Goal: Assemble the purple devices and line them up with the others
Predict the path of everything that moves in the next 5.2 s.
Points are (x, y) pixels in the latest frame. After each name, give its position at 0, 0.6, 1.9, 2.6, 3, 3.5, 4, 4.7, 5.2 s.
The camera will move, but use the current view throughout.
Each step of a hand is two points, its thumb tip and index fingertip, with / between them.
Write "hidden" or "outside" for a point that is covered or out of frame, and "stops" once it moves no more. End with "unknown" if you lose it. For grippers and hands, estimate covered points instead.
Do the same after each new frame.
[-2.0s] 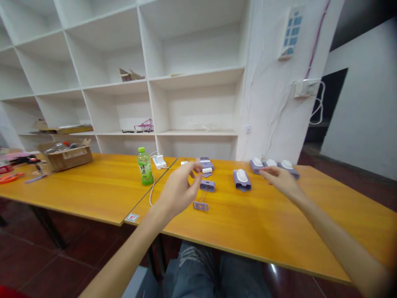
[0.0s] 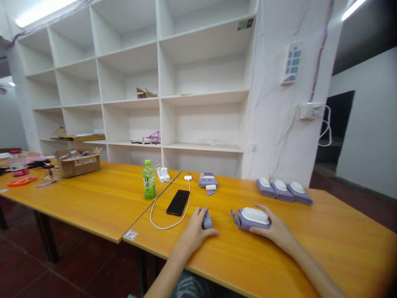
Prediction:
purple end cap with spring: (207, 220) (204, 219) (214, 226) (214, 224) (216, 227) (220, 232) (223, 224) (217, 227) (217, 227)
purple device body with white oval top: (254, 219) (253, 224) (240, 231) (238, 231) (238, 231) (242, 228) (245, 223) (241, 232) (242, 234)
left hand: (219, 234)/(211, 210) (215, 228)/(206, 207) (228, 248)/(219, 215) (228, 238)/(219, 213) (221, 219)/(219, 219) (221, 221)/(214, 213) (223, 218)/(218, 208) (216, 220)/(214, 217) (222, 222)/(215, 216)
right hand: (254, 227)/(256, 206) (251, 229)/(253, 209) (241, 239)/(242, 213) (238, 240)/(239, 216) (238, 241)/(241, 217) (239, 237)/(245, 215) (240, 229)/(249, 211) (241, 241)/(244, 217) (241, 244)/(243, 219)

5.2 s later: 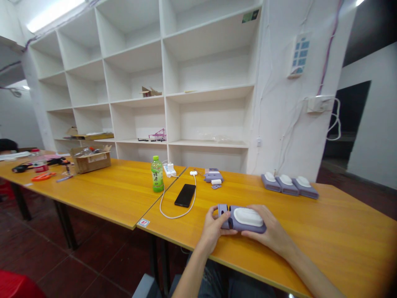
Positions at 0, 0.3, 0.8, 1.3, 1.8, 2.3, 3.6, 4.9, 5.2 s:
purple end cap with spring: (223, 216) (223, 216) (224, 216) (228, 204) (231, 195) (229, 199) (231, 196) hidden hidden
purple device body with white oval top: (247, 219) (246, 220) (249, 220) (251, 212) (247, 200) (247, 204) (246, 198) (248, 194) (249, 193)
right hand: (246, 231)/(248, 209) (246, 232)/(248, 210) (248, 234)/(247, 210) (249, 223)/(250, 203) (246, 210)/(249, 188) (245, 212)/(248, 190) (245, 207)/(250, 184) (247, 207)/(246, 194) (248, 206)/(248, 192)

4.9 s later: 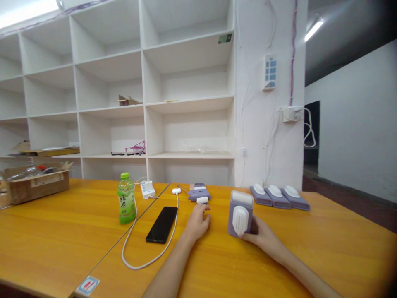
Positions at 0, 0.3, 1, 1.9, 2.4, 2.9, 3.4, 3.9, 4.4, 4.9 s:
purple device body with white oval top: (241, 215) (241, 214) (245, 218) (236, 216) (240, 217) (259, 203) (248, 215) (242, 198) (244, 191) (247, 193)
small white roller head: (202, 200) (202, 200) hidden (233, 227) (233, 227) (233, 219) (226, 214) (224, 214) (225, 214) (226, 222)
left hand: (210, 217)/(212, 209) (203, 208)/(204, 198) unknown
right hand: (241, 235)/(238, 215) (242, 233)/(240, 212) (249, 236)/(241, 217) (245, 224)/(241, 214) (241, 238)/(241, 217) (258, 213)/(267, 217) (250, 228)/(254, 215) (244, 212)/(236, 202) (239, 199)/(240, 197) (233, 226)/(222, 210)

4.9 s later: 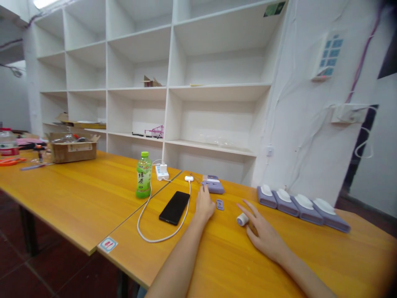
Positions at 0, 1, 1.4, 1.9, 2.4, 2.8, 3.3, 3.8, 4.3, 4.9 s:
small white roller head: (243, 219) (283, 225) (281, 222) (264, 220) (271, 212) (268, 216) (266, 217) (265, 220) (263, 223) (258, 225)
plain purple device body: (214, 188) (260, 217) (265, 226) (247, 224) (262, 228) (254, 220) (255, 221) (254, 222) (251, 224) (245, 222)
left hand: (209, 198)/(208, 185) (254, 221)/(256, 216) (256, 213)/(253, 223) (259, 235)/(249, 215) (275, 245)/(268, 213) (267, 232)/(258, 206) (269, 235)/(260, 207) (267, 239)/(262, 212) (262, 241)/(258, 213) (254, 240)/(253, 213)
right hand: (249, 226)/(239, 207) (280, 214)/(278, 224) (276, 213)/(277, 220) (261, 211)/(261, 217) (271, 205)/(265, 208) (268, 208)/(260, 210) (266, 209)/(258, 213) (263, 211)/(259, 221) (261, 215)/(261, 228) (254, 217)/(260, 232)

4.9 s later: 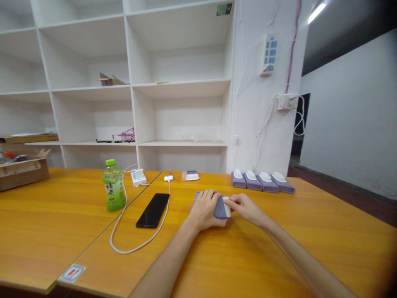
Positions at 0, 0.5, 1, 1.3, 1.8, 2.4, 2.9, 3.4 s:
small white roller head: (227, 207) (226, 201) (225, 195) (227, 197) (228, 196) (225, 197) (206, 182) (219, 186)
plain purple device body: (218, 208) (215, 198) (218, 196) (219, 195) (220, 200) (219, 200) (205, 195) (224, 201)
left hand: (226, 221)/(223, 197) (225, 204)/(221, 191) (230, 199)/(221, 191) (230, 199)/(219, 184) (232, 205)/(224, 202) (230, 205)/(222, 200) (214, 187)/(209, 185) (220, 189)/(223, 189)
right hand: (223, 201)/(230, 213) (224, 195)/(221, 199) (221, 200)/(220, 193) (221, 199)/(223, 196) (225, 197)/(224, 193) (225, 200)/(222, 192) (220, 226)/(227, 239) unknown

